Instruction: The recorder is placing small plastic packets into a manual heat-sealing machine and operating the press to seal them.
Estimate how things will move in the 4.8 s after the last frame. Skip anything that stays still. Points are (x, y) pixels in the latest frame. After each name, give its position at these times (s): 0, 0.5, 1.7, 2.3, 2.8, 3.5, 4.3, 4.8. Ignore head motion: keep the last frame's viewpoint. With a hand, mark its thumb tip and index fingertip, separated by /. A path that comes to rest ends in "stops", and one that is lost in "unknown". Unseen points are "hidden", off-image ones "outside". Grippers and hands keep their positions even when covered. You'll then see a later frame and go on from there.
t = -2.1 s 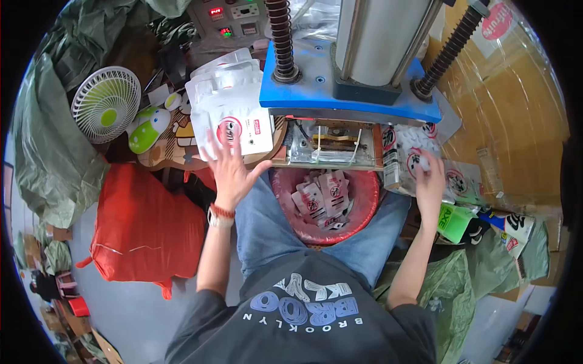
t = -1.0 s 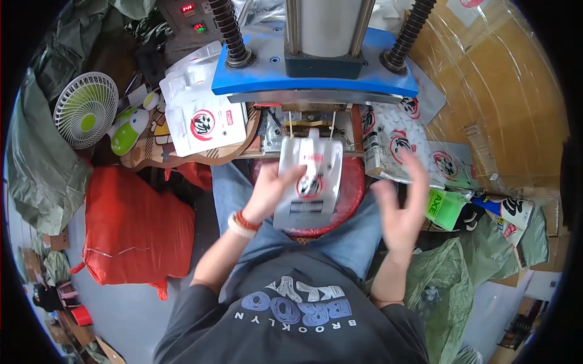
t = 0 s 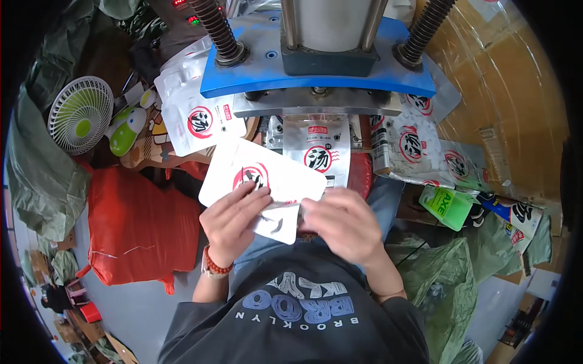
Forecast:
silver printed pouch: (260, 185) (313, 177) (314, 167) hidden hidden hidden hidden hidden
silver printed pouch: (203, 121) (203, 121) (286, 225) (315, 164) (313, 166) hidden hidden hidden
silver printed pouch: hidden hidden (202, 120) (202, 120) (230, 162) (311, 170) (314, 166) hidden
silver printed pouch: hidden hidden hidden hidden (201, 120) (201, 120) (238, 167) (311, 190)
white plastic spout: (303, 213) (318, 125) (315, 118) hidden hidden hidden hidden hidden
white plastic spout: hidden hidden hidden hidden (392, 186) (316, 113) hidden hidden
white plastic spout: hidden hidden hidden hidden hidden hidden (346, 192) (318, 136)
left hand: (254, 208)/(262, 197) (305, 166)/(311, 167) (279, 226)/(282, 215) (299, 142)/(299, 139) (223, 184)/(232, 167) (305, 152)/(310, 157) (232, 184)/(243, 169) (305, 177)/(306, 178)
right hand: (312, 237)/(319, 226) (373, 174)/(399, 137) (325, 244)/(317, 234) (392, 137)/(389, 116) (381, 189)/(393, 175) (393, 148)/(410, 118) (337, 200)/(349, 177) (347, 192)/(362, 150)

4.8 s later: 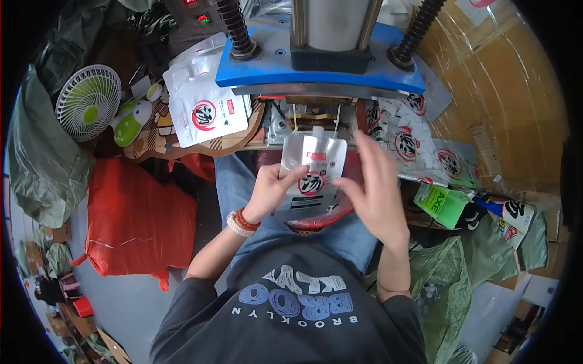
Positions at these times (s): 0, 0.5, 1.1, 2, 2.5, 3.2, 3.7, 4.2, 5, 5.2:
silver printed pouch: (311, 178) (313, 154) (313, 154) hidden hidden hidden hidden hidden hidden hidden
silver printed pouch: (208, 114) (208, 114) (261, 181) (312, 152) (312, 152) hidden hidden hidden hidden hidden
silver printed pouch: hidden hidden (205, 115) (207, 114) (254, 167) (313, 157) (315, 156) hidden hidden hidden
silver printed pouch: hidden hidden hidden hidden (208, 115) (208, 115) (225, 147) (276, 166) (317, 160) (316, 144)
white plastic spout: hidden (391, 144) (296, 193) hidden hidden hidden hidden hidden hidden hidden
white plastic spout: hidden hidden hidden (404, 141) (282, 173) hidden hidden hidden hidden hidden
white plastic spout: hidden hidden hidden hidden hidden hidden (399, 146) (316, 185) (323, 147) hidden
left hand: (304, 171)/(305, 172) (263, 133)/(241, 107) (255, 198)/(265, 186) (251, 138)/(232, 109) (249, 182)/(263, 170) (307, 139)/(308, 139) (226, 163)/(229, 149) (267, 196)/(277, 179) (310, 180)/(311, 179) (305, 148)/(310, 145)
right hand: (344, 182)/(358, 143) (393, 153)/(392, 139) (325, 215)/(310, 192) (397, 148)/(401, 136) (300, 195)/(292, 176) (392, 142)/(396, 135) (396, 153)/(399, 138) (337, 208)/(326, 181) (336, 188)/(350, 140) (403, 154)/(418, 134)

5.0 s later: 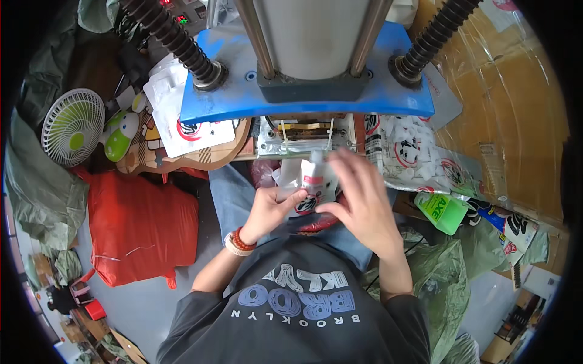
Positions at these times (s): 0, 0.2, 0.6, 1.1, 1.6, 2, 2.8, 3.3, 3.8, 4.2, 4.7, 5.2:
silver printed pouch: (306, 188) (304, 172) (303, 170) (303, 170) hidden hidden hidden hidden hidden hidden hidden hidden
silver printed pouch: (194, 128) (194, 128) (192, 124) (256, 202) (306, 170) (307, 170) hidden hidden hidden hidden hidden hidden
silver printed pouch: hidden hidden hidden (188, 123) (188, 123) (192, 129) (301, 199) (303, 176) (303, 176) hidden hidden hidden
silver printed pouch: hidden hidden hidden hidden hidden hidden (189, 123) (189, 123) (255, 186) (307, 204) (306, 174) (304, 183)
silver printed pouch: hidden hidden hidden hidden hidden hidden hidden hidden (187, 127) (187, 127) (187, 127) (224, 174)
white plastic spout: hidden hidden (399, 179) (288, 218) hidden hidden hidden hidden hidden hidden hidden hidden
white plastic spout: hidden hidden hidden hidden hidden (393, 169) (312, 138) hidden hidden hidden hidden hidden
white plastic spout: hidden hidden hidden hidden hidden hidden hidden (388, 139) (285, 205) (321, 163) hidden hidden
white plastic spout: hidden hidden hidden hidden hidden hidden hidden hidden hidden hidden (398, 150) (373, 202)
left hand: (303, 194)/(305, 192) (297, 160)/(303, 155) (239, 155)/(211, 122) (253, 222)/(264, 209) (298, 150)/(305, 150) (224, 151)/(208, 127) (299, 177)/(304, 178) (239, 134)/(216, 115) (249, 200)/(259, 188) (307, 194)/(309, 191) (292, 150)/(291, 145) (220, 185)/(230, 167)
right hand: (329, 210)/(344, 161) (403, 170)/(421, 148) (396, 188)/(399, 173) (306, 239)/(295, 223) (399, 167)/(410, 145) (393, 172)/(396, 159) (356, 183)/(367, 157) (388, 151)/(386, 139) (301, 231)/(298, 223) (330, 188)/(339, 153) (394, 155)/(399, 146) (365, 206)/(371, 187)

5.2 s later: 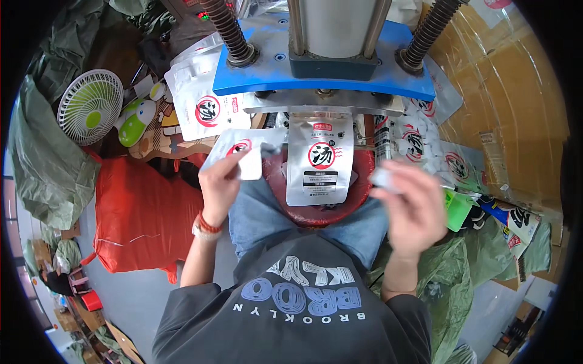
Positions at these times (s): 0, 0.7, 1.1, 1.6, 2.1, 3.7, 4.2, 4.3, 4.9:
silver printed pouch: (242, 154) (319, 157) (320, 152) (320, 152) hidden hidden hidden hidden hidden
silver printed pouch: (211, 110) (211, 110) (210, 111) (264, 167) (297, 177) (319, 156) hidden hidden hidden
silver printed pouch: hidden hidden hidden (210, 109) (210, 109) (279, 192) (320, 157) (321, 157) (329, 172)
silver printed pouch: hidden hidden hidden hidden hidden (209, 108) (209, 108) (209, 108) (233, 150)
white plastic spout: hidden hidden (401, 160) (318, 180) (335, 191) hidden hidden hidden hidden
left hand: (235, 170)/(245, 153) (310, 135)/(317, 138) (245, 133)/(229, 111) (265, 185)/(277, 169) (291, 194)/(300, 181) (258, 202)/(271, 192) (304, 135)/(309, 143) (302, 141)/(301, 145) (227, 170)/(231, 154)
right hand: (376, 184)/(381, 164) (404, 147)/(414, 129) (394, 166)/(396, 156) (332, 196)/(333, 178) (344, 210)/(350, 193) (317, 223)/(311, 207) (419, 153)/(425, 148) (406, 160)/(408, 156) (384, 178)/(398, 153)

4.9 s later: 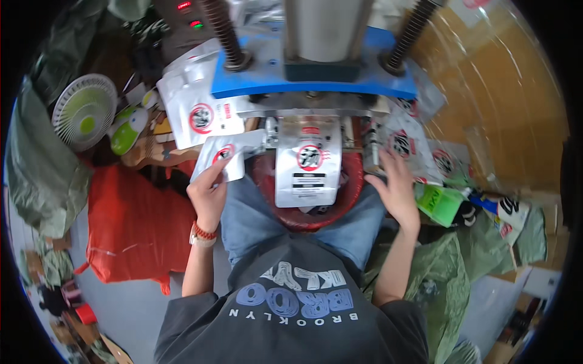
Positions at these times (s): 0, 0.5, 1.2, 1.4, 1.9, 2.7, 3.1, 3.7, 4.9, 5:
silver printed pouch: (226, 156) (213, 184) (220, 201) (224, 196) (253, 194) (285, 207) (309, 157) (308, 158) hidden hidden
silver printed pouch: (204, 116) (204, 116) (204, 116) (204, 116) (204, 116) (204, 116) (204, 116) (226, 159) (308, 161) (308, 161)
silver printed pouch: hidden hidden hidden hidden hidden hidden hidden (203, 113) (220, 147) (220, 151)
left hand: (220, 176)/(223, 160) (198, 194)/(199, 187) (204, 206)/(209, 202) (208, 203)/(213, 199) (237, 201)/(241, 200) (287, 218)/(290, 207) (298, 144)/(304, 148) (220, 180)/(226, 163) (230, 167)/(225, 144) (226, 170)/(224, 149)
right hand: (373, 179)/(385, 154) (335, 203)/(332, 198) (281, 182)/(281, 182) (278, 182)/(277, 177) (274, 180)/(274, 180) (324, 223)/(322, 207) (397, 164)/(405, 148) (359, 191)/(370, 178) (388, 181)/(395, 166) (384, 185)/(393, 170)

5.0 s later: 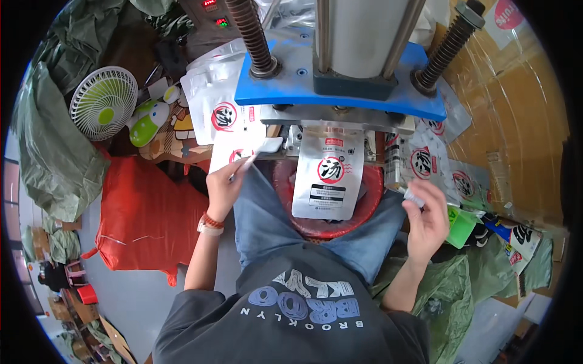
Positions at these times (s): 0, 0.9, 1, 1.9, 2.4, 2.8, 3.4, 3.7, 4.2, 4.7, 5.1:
silver printed pouch: (240, 154) (330, 171) (330, 172) (338, 164) hidden hidden hidden hidden hidden hidden hidden
silver printed pouch: (227, 115) (227, 115) (227, 115) (299, 196) (329, 171) (331, 170) (331, 170) hidden hidden hidden hidden
silver printed pouch: hidden hidden hidden (226, 115) (226, 115) (228, 118) (303, 227) (332, 186) (334, 170) (334, 170) hidden
silver printed pouch: hidden hidden hidden hidden hidden hidden (227, 115) (227, 115) (231, 120) (288, 203) (329, 189)
white plastic spout: (414, 197) hidden hidden (340, 133) hidden hidden hidden hidden hidden hidden hidden
white plastic spout: hidden hidden hidden hidden hidden (417, 184) (321, 241) (335, 130) hidden hidden hidden
white plastic spout: hidden hidden hidden hidden hidden hidden hidden hidden (402, 176) (318, 213) (335, 137)
left hand: (245, 173)/(245, 151) (320, 148)/(325, 150) (320, 145)/(325, 149) (287, 213)/(304, 202) (322, 152)/(326, 152) (260, 153)/(242, 122) (280, 227)/(296, 216) (320, 167)/(324, 173) (258, 147)/(244, 121) (274, 212)/(289, 202) (322, 171)/(325, 176)
right hand: (403, 204)/(413, 189) (420, 158)/(432, 142) (416, 153)/(425, 138) (332, 231)/(343, 230) (412, 167)/(426, 149) (407, 193)/(409, 182) (323, 253)/(321, 240) (398, 195)/(422, 168) (401, 181)/(406, 173) (335, 237)/(332, 220) (390, 191)/(412, 160)

